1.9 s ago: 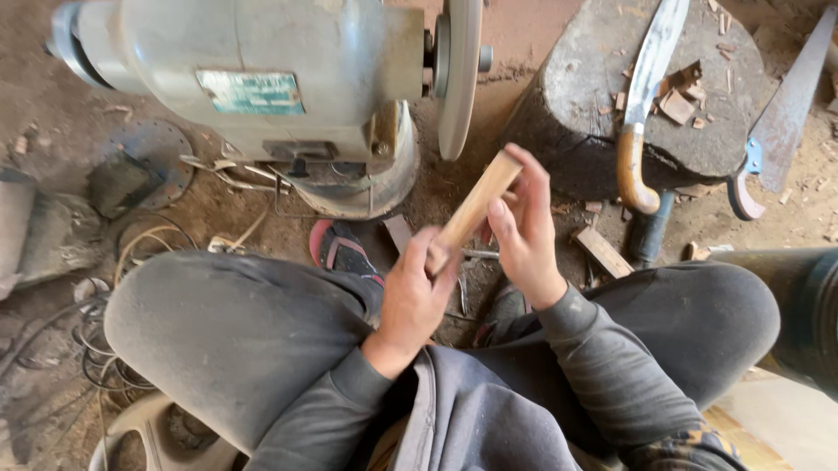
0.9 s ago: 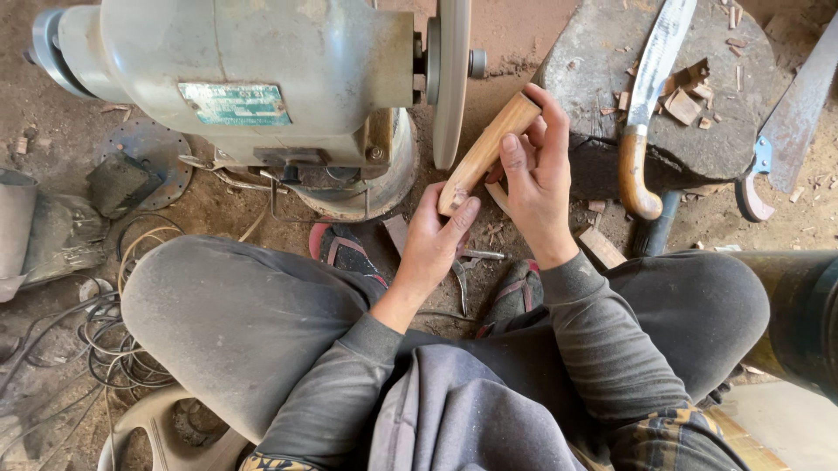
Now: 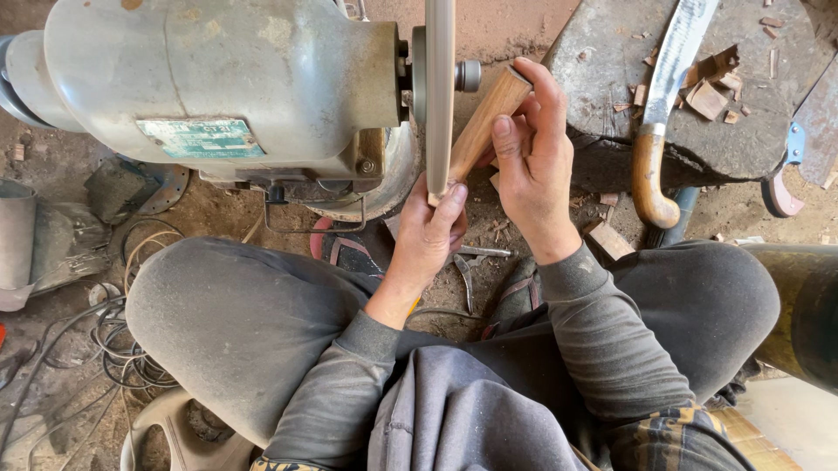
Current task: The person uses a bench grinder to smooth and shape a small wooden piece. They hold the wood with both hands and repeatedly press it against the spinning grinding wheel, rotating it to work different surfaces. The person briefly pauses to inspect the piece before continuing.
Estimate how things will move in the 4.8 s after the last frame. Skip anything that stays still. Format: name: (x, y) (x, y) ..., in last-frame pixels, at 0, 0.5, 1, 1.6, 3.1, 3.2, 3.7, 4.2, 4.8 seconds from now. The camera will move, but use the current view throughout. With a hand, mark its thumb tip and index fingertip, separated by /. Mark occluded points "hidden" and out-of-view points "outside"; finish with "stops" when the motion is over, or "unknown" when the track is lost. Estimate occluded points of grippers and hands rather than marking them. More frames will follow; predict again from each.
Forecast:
light wooden handle piece: (481, 131) (465, 143) (439, 201) (479, 161) (466, 134) (463, 139) (469, 143) (461, 136) (453, 180)
left hand: (460, 188)/(465, 177) (450, 199)/(452, 205) (433, 246)/(438, 255) (471, 226)/(468, 213) (450, 187)/(456, 188) (447, 190)/(451, 193) (466, 198)/(462, 205) (460, 192)/(461, 198) (448, 229)/(456, 251)
right hand: (499, 115)/(526, 72) (483, 122)/(504, 75) (457, 179)/(467, 134) (512, 139)/(517, 91) (481, 110)/(506, 69) (479, 114)/(503, 65) (487, 119)/(508, 70) (477, 103)/(494, 53) (468, 144)/(477, 102)

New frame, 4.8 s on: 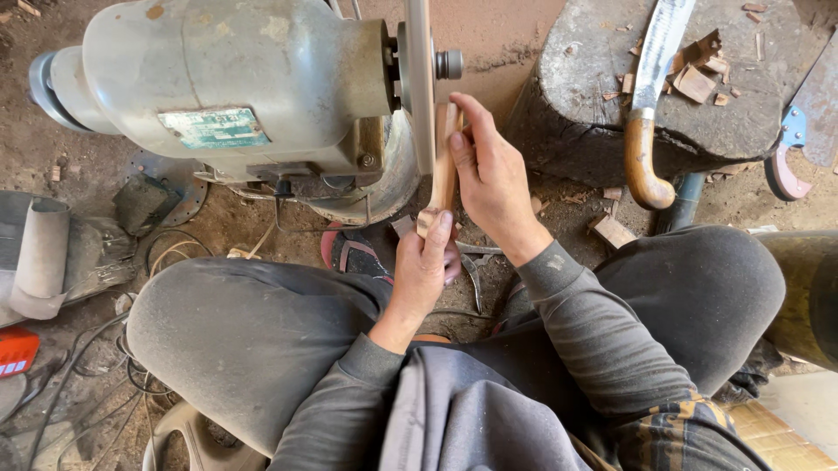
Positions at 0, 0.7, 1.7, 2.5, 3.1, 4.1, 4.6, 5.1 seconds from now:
light wooden handle piece: (444, 170) (461, 174) (447, 136) (462, 169) (449, 129) (464, 158) (463, 121) (455, 131)
left hand: (442, 217)/(453, 240) (469, 219)/(453, 223) (454, 182)/(452, 180) (466, 216)/(456, 224) (469, 174)/(452, 167) (459, 207)/(449, 207) (462, 176)/(448, 169) (450, 179)/(442, 178)
right hand: (454, 134)/(459, 94) (482, 145)/(487, 105) (460, 103)/(472, 66) (482, 141)/(484, 102) (467, 82)/(464, 51) (487, 127)/(490, 89) (486, 87)/(490, 51) (473, 92)/(475, 55)

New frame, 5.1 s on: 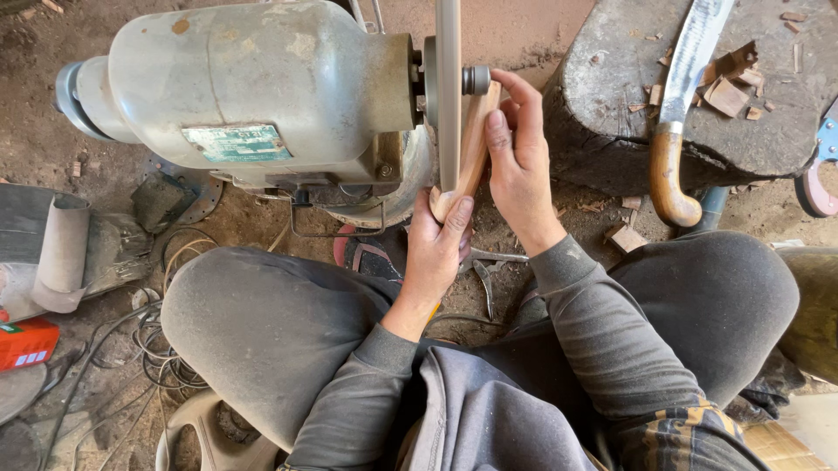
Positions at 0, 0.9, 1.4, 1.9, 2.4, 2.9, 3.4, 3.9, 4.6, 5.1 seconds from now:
light wooden handle piece: (473, 152) (509, 250) (497, 234) (501, 236) (489, 219) (471, 169) (475, 125) (473, 136) (488, 217) (472, 163)
left hand: (466, 200)/(457, 197) (491, 301)/(496, 303) (482, 285)/(508, 271) (497, 284)/(523, 291) (497, 264)/(531, 274) (492, 228)/(503, 230) (481, 183)/(495, 194) (487, 192)/(502, 205) (529, 278)/(531, 279) (500, 228)/(505, 224)
right hand: (492, 115)/(496, 77) (502, 220)/(507, 242) (525, 201)/(498, 190) (511, 196)/(518, 158) (481, 162)/(478, 139) (478, 110)/(478, 93) (500, 73)/(500, 64) (491, 80)/(487, 66) (484, 157)/(475, 133) (483, 98)/(477, 92)

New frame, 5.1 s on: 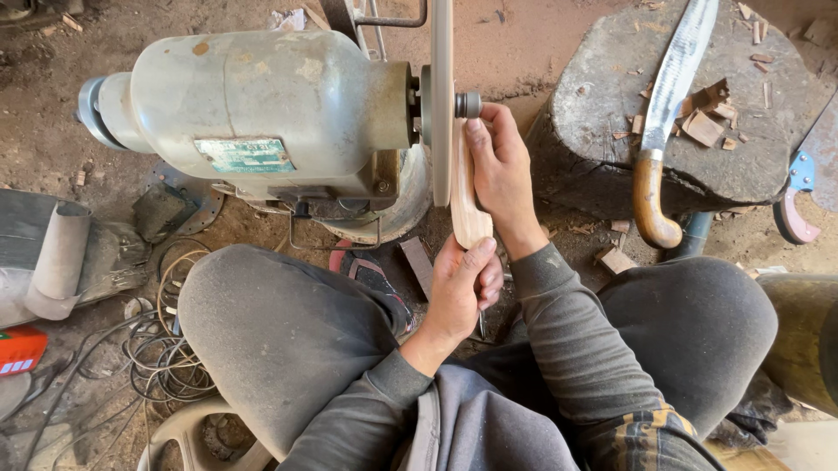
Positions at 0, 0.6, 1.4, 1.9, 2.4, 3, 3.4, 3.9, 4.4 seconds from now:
light wooden handle piece: (462, 181) (480, 137) (459, 183) (491, 277) (534, 256) (516, 256) (483, 234) (475, 192) (479, 154)
left hand: (487, 242)/(492, 238) (471, 197)/(481, 209) (471, 243)/(477, 259) (522, 333)/(524, 324) (525, 319)/(512, 280) (541, 323)/(516, 280) (531, 279)/(528, 271) (507, 245)/(510, 250) (503, 196)/(504, 214)
right hand: (473, 122)/(469, 116) (516, 90)/(517, 88) (479, 123)/(483, 112) (505, 233)/(491, 205) (559, 239)/(539, 193) (524, 221)/(534, 180) (477, 189)/(474, 163) (479, 140)/(481, 123) (500, 101)/(505, 97)

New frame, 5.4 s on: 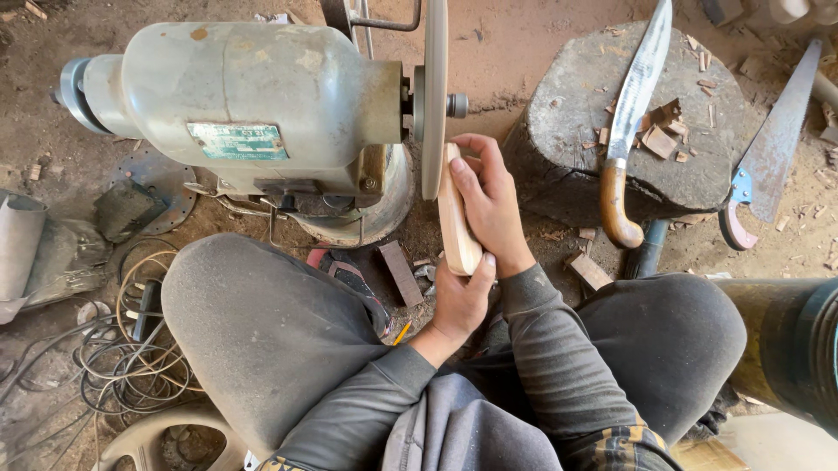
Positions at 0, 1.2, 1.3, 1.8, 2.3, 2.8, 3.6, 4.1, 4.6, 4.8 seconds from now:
light wooden handle piece: (454, 211) (508, 242) (496, 253) (473, 220) (462, 199) (459, 192) (456, 218) (466, 212) (462, 201) (455, 198)
left hand: (491, 257)/(493, 261) (466, 274)/(459, 230) (468, 257)/(463, 213) (454, 203)/(443, 197) (453, 190)/(442, 176) (473, 200)/(467, 198) (476, 255)/(472, 250) (473, 259)/(463, 266) (448, 215)/(431, 208) (441, 200)/(425, 203)
right hand: (455, 162)/(456, 143) (512, 208)/(501, 204) (499, 218)/(489, 223) (505, 226)/(485, 215) (474, 202)/(470, 179) (466, 184)/(458, 160) (464, 174)/(466, 168) (490, 178)/(474, 159) (484, 201)/(488, 166) (481, 199)/(483, 164)

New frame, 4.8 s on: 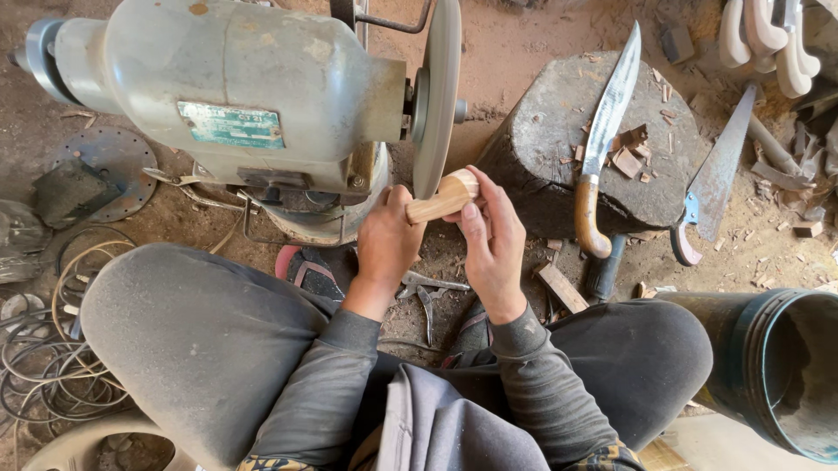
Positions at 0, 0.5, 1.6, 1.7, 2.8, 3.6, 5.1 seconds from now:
light wooden handle piece: (440, 201) (435, 202) (481, 194) (505, 191) (466, 168) stops
left hand: (423, 205)/(408, 206) (437, 211)/(428, 197) (488, 254)/(476, 233) (488, 236)/(482, 222) (481, 150)/(480, 126) (480, 158)/(502, 167) (476, 157)/(486, 160)
right hand: (468, 203)/(471, 170) (447, 202)/(456, 172) (484, 191)/(477, 173) (509, 188)/(494, 184) (482, 174)/(495, 162) (492, 193)/(499, 177) (485, 187)/(494, 171)

